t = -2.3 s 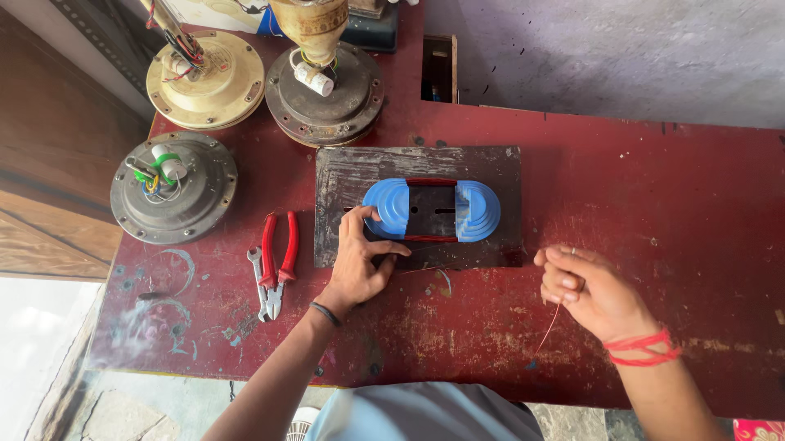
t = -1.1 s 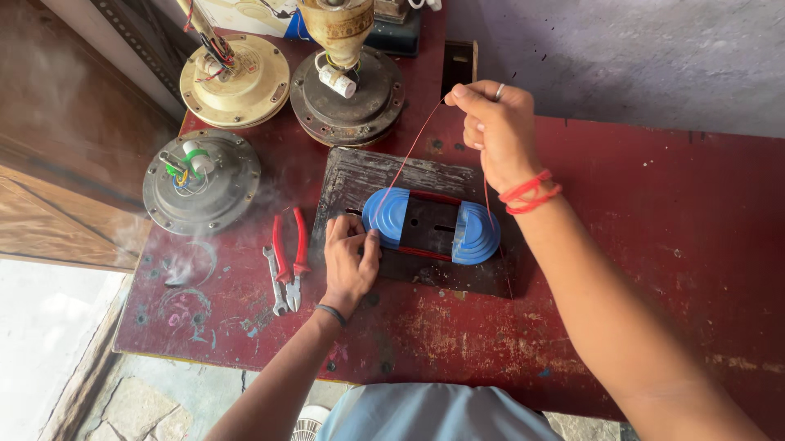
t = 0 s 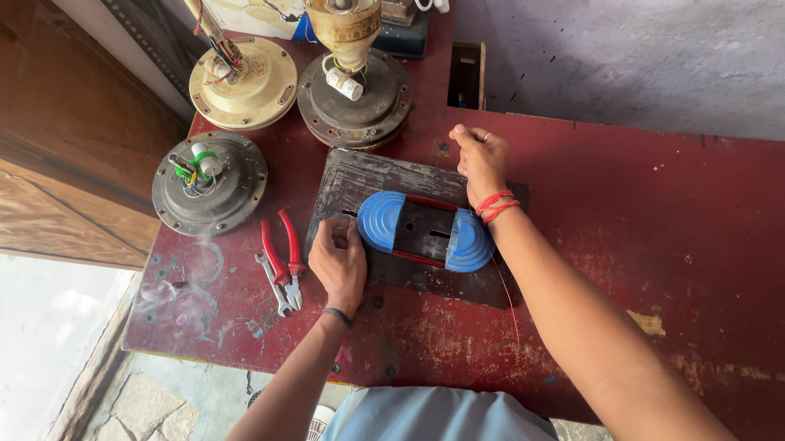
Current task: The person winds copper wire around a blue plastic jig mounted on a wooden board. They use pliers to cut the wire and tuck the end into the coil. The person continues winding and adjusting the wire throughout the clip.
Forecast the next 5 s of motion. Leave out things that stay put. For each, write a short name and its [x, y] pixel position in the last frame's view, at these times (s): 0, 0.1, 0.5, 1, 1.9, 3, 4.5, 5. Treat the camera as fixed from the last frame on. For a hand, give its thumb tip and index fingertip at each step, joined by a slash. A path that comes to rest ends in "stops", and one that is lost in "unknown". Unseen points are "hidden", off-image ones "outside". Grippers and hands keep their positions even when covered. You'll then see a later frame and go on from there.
blue plastic winding jig on dark wooden board: [423, 230] [424, 232] [427, 232] [427, 232] [479, 214] [479, 207] [467, 215] [467, 215]
thin copper wire: [454, 138] [454, 140] [468, 152] [494, 215] [549, 205] [519, 251] [430, 292] [515, 272]
left hand: [352, 226]/[346, 229] [353, 222]/[341, 227] [357, 217]/[343, 223] [379, 259]/[367, 195] [469, 245]/[441, 175] [467, 241]/[438, 172] [412, 280]/[425, 285] [425, 274]/[423, 268]
right hand: [457, 128]/[453, 137] [458, 127]/[454, 138] [468, 144]/[471, 144] [494, 209]/[499, 212] [557, 210]/[549, 198] [513, 272]/[520, 248] [436, 327]/[422, 317] [572, 298]/[551, 300]

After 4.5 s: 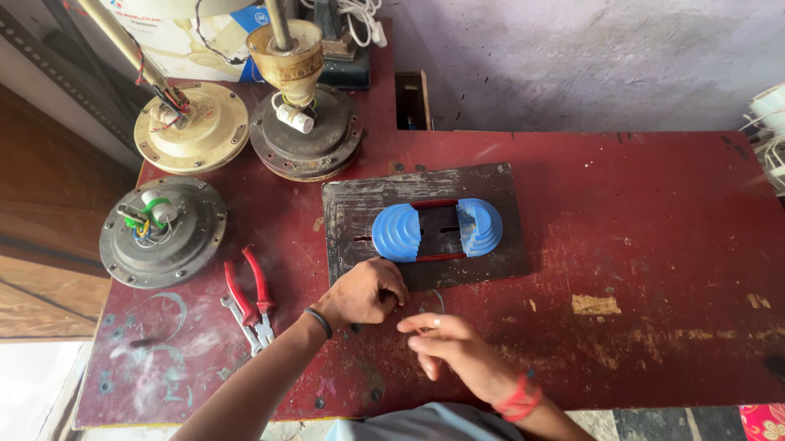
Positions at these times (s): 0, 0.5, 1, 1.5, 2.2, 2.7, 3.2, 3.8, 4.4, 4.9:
thin copper wire: [406, 309] [481, 277] [409, 187] [421, 171] [438, 191] [459, 188] [491, 202] [484, 260] [405, 292] [454, 279]
left hand: [388, 299]/[401, 302] [400, 292]/[396, 286] [391, 262]/[390, 272] [369, 230]/[376, 258] [371, 226]/[369, 237] [395, 265]/[384, 206] [412, 263]/[394, 199] [408, 265]/[384, 275] [417, 285]/[379, 280] [380, 296]/[408, 291]
right hand: [416, 341]/[402, 334] [532, 292]/[515, 297] [421, 181]/[421, 175] [420, 169]/[427, 163] [438, 190]/[451, 186] [459, 188]/[466, 186] [493, 204]/[490, 203] [474, 277]/[490, 249] [385, 334]/[403, 305] [478, 290]/[469, 297]

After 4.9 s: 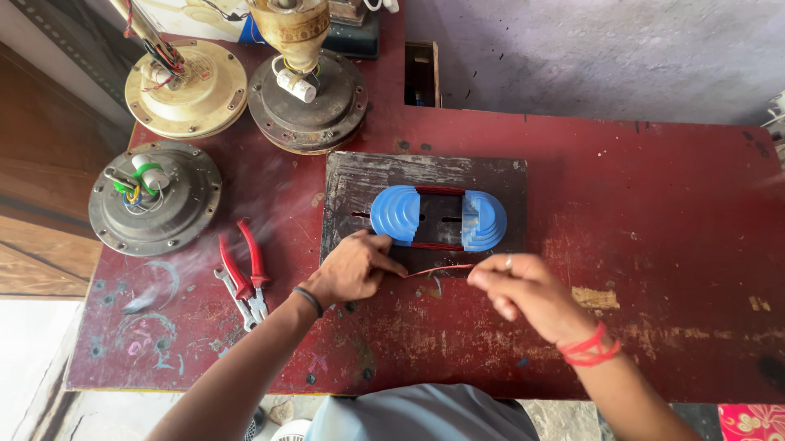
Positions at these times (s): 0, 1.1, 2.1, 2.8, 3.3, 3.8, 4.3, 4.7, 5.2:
thin copper wire: [454, 267] [397, 162] [439, 184] [463, 180] [475, 147] [464, 141] [511, 185] [517, 218] [457, 246]
left hand: [376, 279]/[405, 276] [390, 245]/[380, 253] [365, 217]/[357, 230] [415, 250]/[403, 187] [417, 249]/[411, 181] [413, 250]/[407, 179] [418, 249]/[406, 177] [419, 246]/[405, 177] [427, 246]/[399, 174]
right hand: [479, 281]/[468, 286] [409, 156]/[410, 150] [440, 184]/[456, 183] [464, 178]/[477, 178] [479, 139]/[487, 149] [505, 137]/[491, 146] [511, 181]/[512, 180] [520, 231]/[517, 214] [432, 271]/[456, 248]

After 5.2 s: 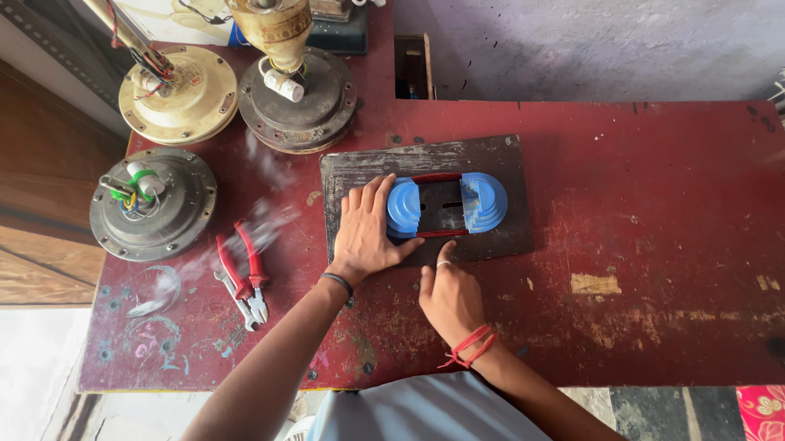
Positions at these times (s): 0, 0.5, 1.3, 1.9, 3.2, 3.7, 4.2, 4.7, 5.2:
thin copper wire: [450, 243] [382, 278] [454, 245] [509, 210] [452, 141] [451, 149] [470, 153] [475, 159] [489, 173]
left hand: [420, 244]/[387, 173] [416, 256]/[386, 168] [392, 271]/[404, 257] [388, 237]/[382, 241] [367, 214]/[383, 237] [364, 202]/[379, 235] [363, 215]/[354, 221] [411, 246]/[396, 160] [413, 244]/[393, 171]
right hand: [427, 268]/[450, 244] [360, 321]/[380, 296] [488, 246]/[471, 249] [551, 206]/[541, 213] [452, 137]/[460, 137] [452, 147]/[469, 149] [470, 148]/[479, 154] [476, 158]/[479, 162] [492, 177]/[490, 170]

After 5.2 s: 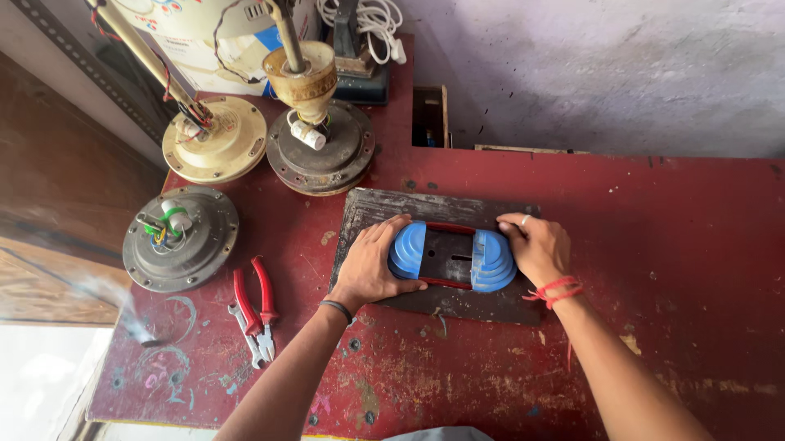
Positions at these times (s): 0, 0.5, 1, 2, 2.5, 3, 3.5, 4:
thin copper wire: [500, 222] [543, 253] [512, 304] [443, 311] [440, 316] [465, 348] [512, 312] [488, 227]
left hand: [423, 290]/[406, 217] [423, 286]/[403, 218] [422, 282]/[402, 217] [423, 324]/[450, 304] [432, 321]/[434, 306] [432, 313]/[430, 305] [431, 306]/[426, 301] [424, 293]/[414, 295]
right hand: [504, 223]/[502, 216] [561, 257]/[560, 250] [519, 323]/[521, 304] [424, 344]/[443, 321] [432, 357]/[444, 322] [499, 407]/[480, 388] [632, 395]/[540, 340] [528, 217]/[527, 206]

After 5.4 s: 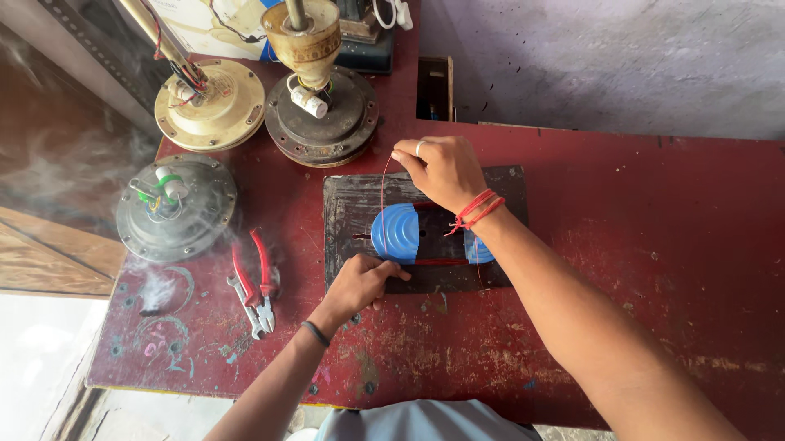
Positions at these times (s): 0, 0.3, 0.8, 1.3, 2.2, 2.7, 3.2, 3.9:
blue plastic winding jig on dark wooden board: [433, 233] [433, 233] [433, 233] [433, 233] [444, 232] [446, 231] [443, 223] [446, 222]
thin copper wire: [385, 172] [386, 171] [386, 173] [413, 167] [472, 179] [453, 161] [521, 220] [452, 267]
left hand: [391, 266]/[405, 278] [375, 255]/[387, 275] [370, 245]/[378, 270] [370, 238]/[371, 262] [420, 262]/[389, 204] [423, 263]/[393, 197] [425, 258]/[392, 196] [434, 266]/[390, 197]
right hand: [395, 153]/[398, 150] [396, 151]/[399, 147] [397, 151]/[403, 150] [422, 162]/[428, 162] [474, 176]/[481, 186] [506, 137]/[488, 151] [526, 221]/[522, 214] [436, 286]/[450, 269]

